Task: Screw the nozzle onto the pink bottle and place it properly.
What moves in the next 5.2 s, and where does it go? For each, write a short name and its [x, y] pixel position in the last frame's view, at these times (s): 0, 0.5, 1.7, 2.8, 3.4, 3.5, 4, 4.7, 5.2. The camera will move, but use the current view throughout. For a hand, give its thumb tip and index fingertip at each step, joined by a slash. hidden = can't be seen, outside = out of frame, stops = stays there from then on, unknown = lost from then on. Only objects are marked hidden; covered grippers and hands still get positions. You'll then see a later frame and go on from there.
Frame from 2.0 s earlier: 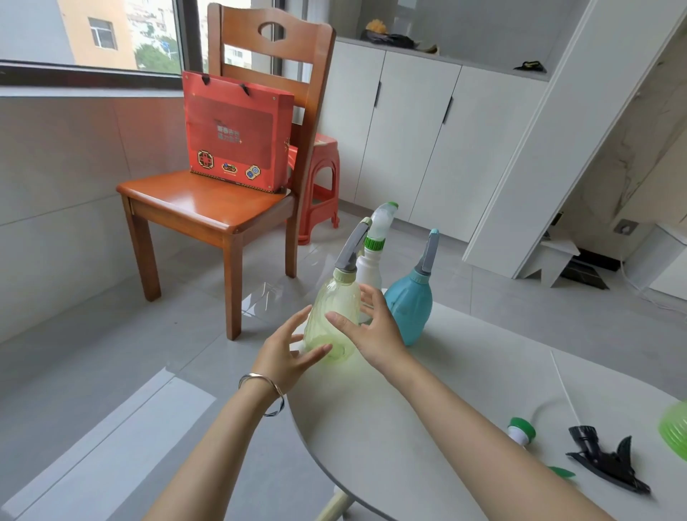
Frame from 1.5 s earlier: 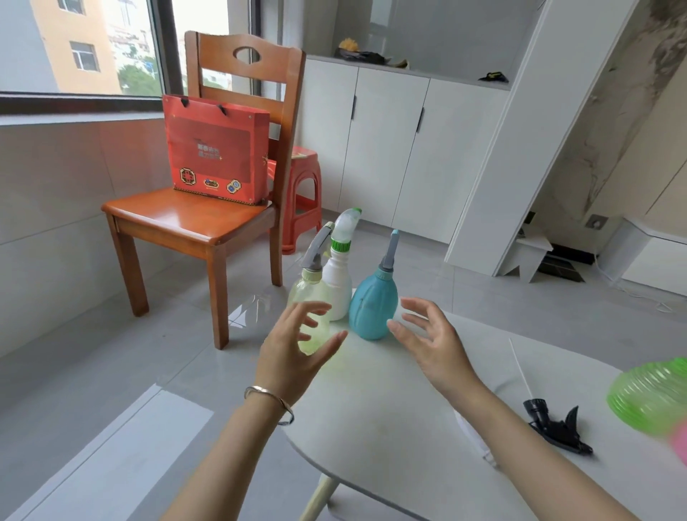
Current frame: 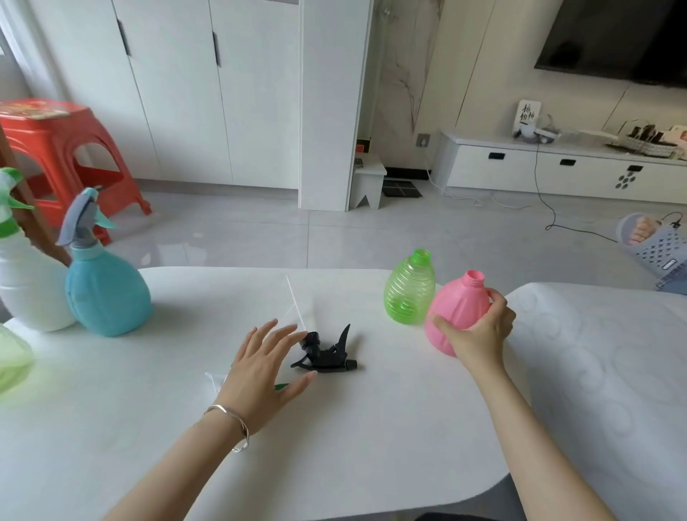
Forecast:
pink spray bottle: [458, 312] [392, 310] [209, 324] [247, 347] [244, 344] [249, 340] [248, 338] [242, 343] [246, 333]
black spray nozzle: [325, 356] [325, 356] [346, 302] [311, 340] [309, 337] [314, 338] [316, 337] [307, 335] [309, 335]
left hand: [314, 370]/[310, 329] [318, 386]/[303, 315] [163, 361]/[153, 313] [170, 360]/[208, 346] [147, 349]/[193, 320] [164, 369]/[187, 308] [165, 364]/[197, 314] [146, 344]/[193, 318] [157, 364]/[181, 303]
right hand: [434, 319]/[484, 290] [368, 311]/[418, 278] [354, 295]/[345, 290] [283, 341]/[282, 327] [280, 337]/[279, 332] [283, 335]/[284, 327] [287, 334]/[287, 328] [278, 333]/[279, 328] [278, 330]/[279, 322]

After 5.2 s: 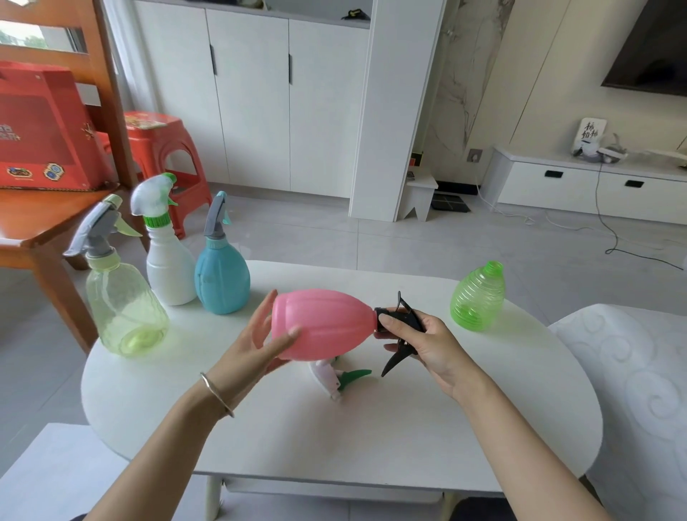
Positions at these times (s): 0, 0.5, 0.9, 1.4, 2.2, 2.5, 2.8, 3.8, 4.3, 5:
pink spray bottle: [322, 324] [316, 335] [308, 337] [298, 323] [232, 299] [203, 282] [190, 309] [190, 327] [196, 323] [196, 323]
black spray nozzle: [401, 327] [396, 328] [386, 334] [385, 327] [297, 260] [260, 215] [215, 230] [201, 255] [183, 254] [183, 254]
left hand: [299, 332]/[296, 290] [287, 323]/[303, 311] [295, 329]/[300, 322] [288, 322]/[280, 295] [232, 314]/[197, 281] [157, 305]/[141, 268] [128, 298]/[37, 264] [150, 322]/[102, 287] [206, 307]/[171, 266] [376, 354]/[355, 309]
right hand: [379, 319]/[376, 313] [373, 327]/[372, 316] [363, 334]/[359, 325] [360, 319]/[357, 314] [237, 284]/[234, 297] [180, 285]/[218, 260] [170, 339]/[209, 276] [176, 350]/[209, 286] [250, 322]/[275, 266] [453, 292]/[494, 256]

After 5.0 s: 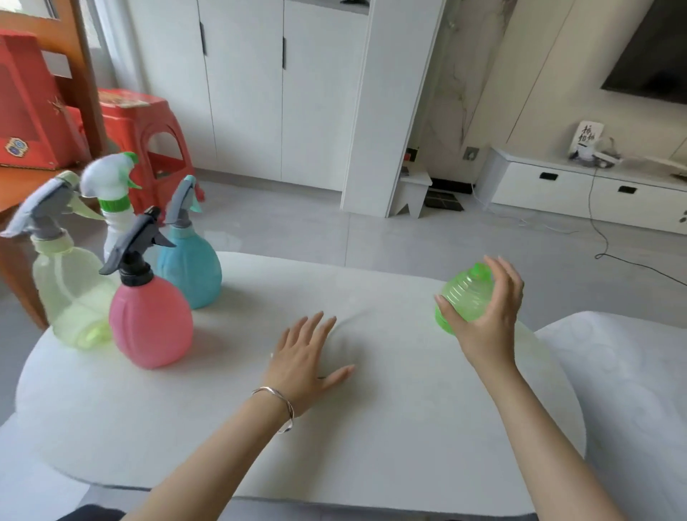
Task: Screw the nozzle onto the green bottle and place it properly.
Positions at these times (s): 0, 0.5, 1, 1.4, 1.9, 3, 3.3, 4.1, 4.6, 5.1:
green ribbed spray bottle: [465, 298] [462, 302] [357, 296] [260, 291] [249, 301] [258, 305] [288, 328] [288, 329] [287, 336] [287, 326]
white and green spray nozzle: [310, 373] [310, 373] [310, 373] [310, 373] [314, 366] [428, 319] [397, 338] [379, 331] stops
left hand: [352, 360]/[333, 310] [362, 353]/[343, 308] [346, 318]/[339, 290] [242, 290]/[247, 280] [230, 303]/[232, 287] [237, 301]/[246, 290] [266, 323]/[273, 308] [268, 331]/[274, 308] [260, 316]/[273, 309] [268, 320]/[266, 299]
right hand: [438, 296]/[483, 260] [442, 308]/[490, 282] [353, 293]/[369, 275] [310, 396]/[310, 340] [305, 384]/[300, 360] [423, 276]/[409, 280] [384, 295]/[370, 302] [345, 325]/[351, 316] [338, 335]/[352, 329] [342, 326]/[349, 324]

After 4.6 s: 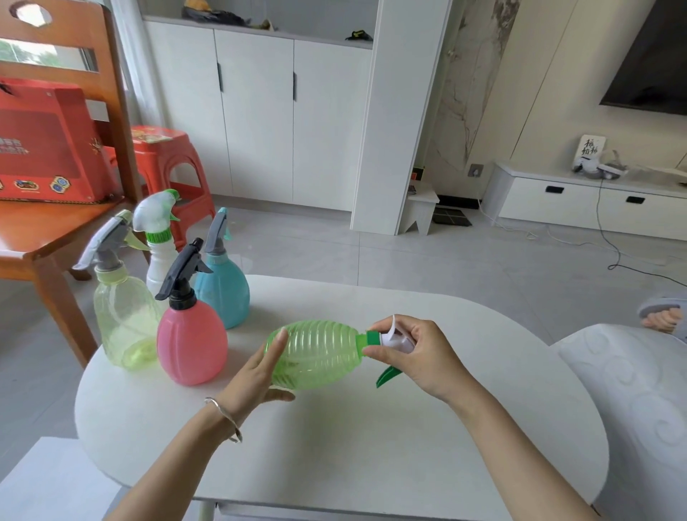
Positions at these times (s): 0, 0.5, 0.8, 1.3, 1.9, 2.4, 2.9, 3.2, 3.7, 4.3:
green ribbed spray bottle: [316, 352] [316, 342] [319, 348] [324, 339] [327, 353] [330, 335] [331, 343] [320, 342] [346, 338] [341, 353]
white and green spray nozzle: [395, 344] [398, 346] [401, 349] [402, 350] [405, 351] [413, 336] [410, 345] [402, 343] [424, 343] [418, 343]
left hand: [291, 334]/[301, 327] [300, 337]/[295, 318] [314, 351]/[305, 317] [310, 350]/[297, 306] [305, 356]/[294, 317] [304, 334]/[307, 318] [320, 366]/[316, 325] [311, 320]/[310, 310] [336, 347]/[320, 306] [324, 336]/[323, 302]
right hand: [363, 350]/[376, 344] [367, 342]/[372, 339] [373, 328]/[379, 346] [372, 338]/[381, 348] [376, 339]/[386, 350] [383, 319]/[386, 330] [379, 335]/[390, 340] [371, 336]/[381, 343] [398, 330]/[392, 333] [389, 339]/[394, 342]

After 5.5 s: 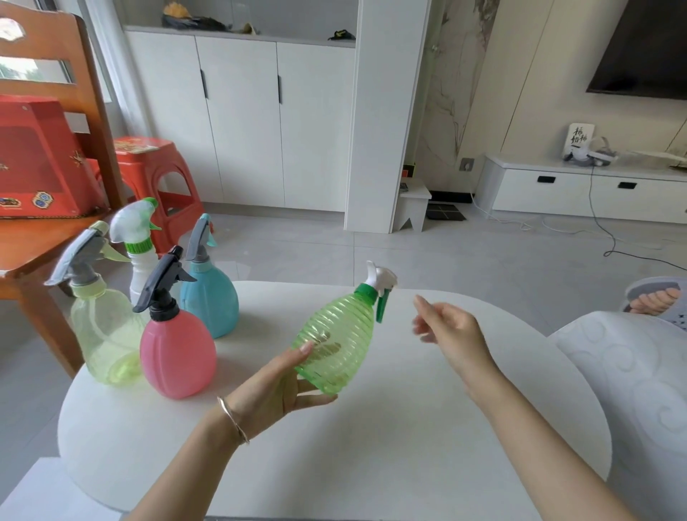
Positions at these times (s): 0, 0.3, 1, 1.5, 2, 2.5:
green ribbed spray bottle: [336, 342] [360, 376] [213, 347] [35, 343] [83, 408] [107, 410]
white and green spray nozzle: [378, 283] [406, 308] [271, 233] [83, 201] [98, 310] [100, 328]
left hand: [319, 350]/[340, 339] [352, 378]/[358, 357] [208, 365]/[207, 311] outside/[20, 289] [45, 417]/[57, 370] [87, 405]/[79, 371]
right hand: [412, 299]/[414, 315] [383, 309]/[369, 319] [234, 259]/[229, 266] [37, 354]/[73, 296] [85, 426]/[120, 363] [104, 423]/[134, 369]

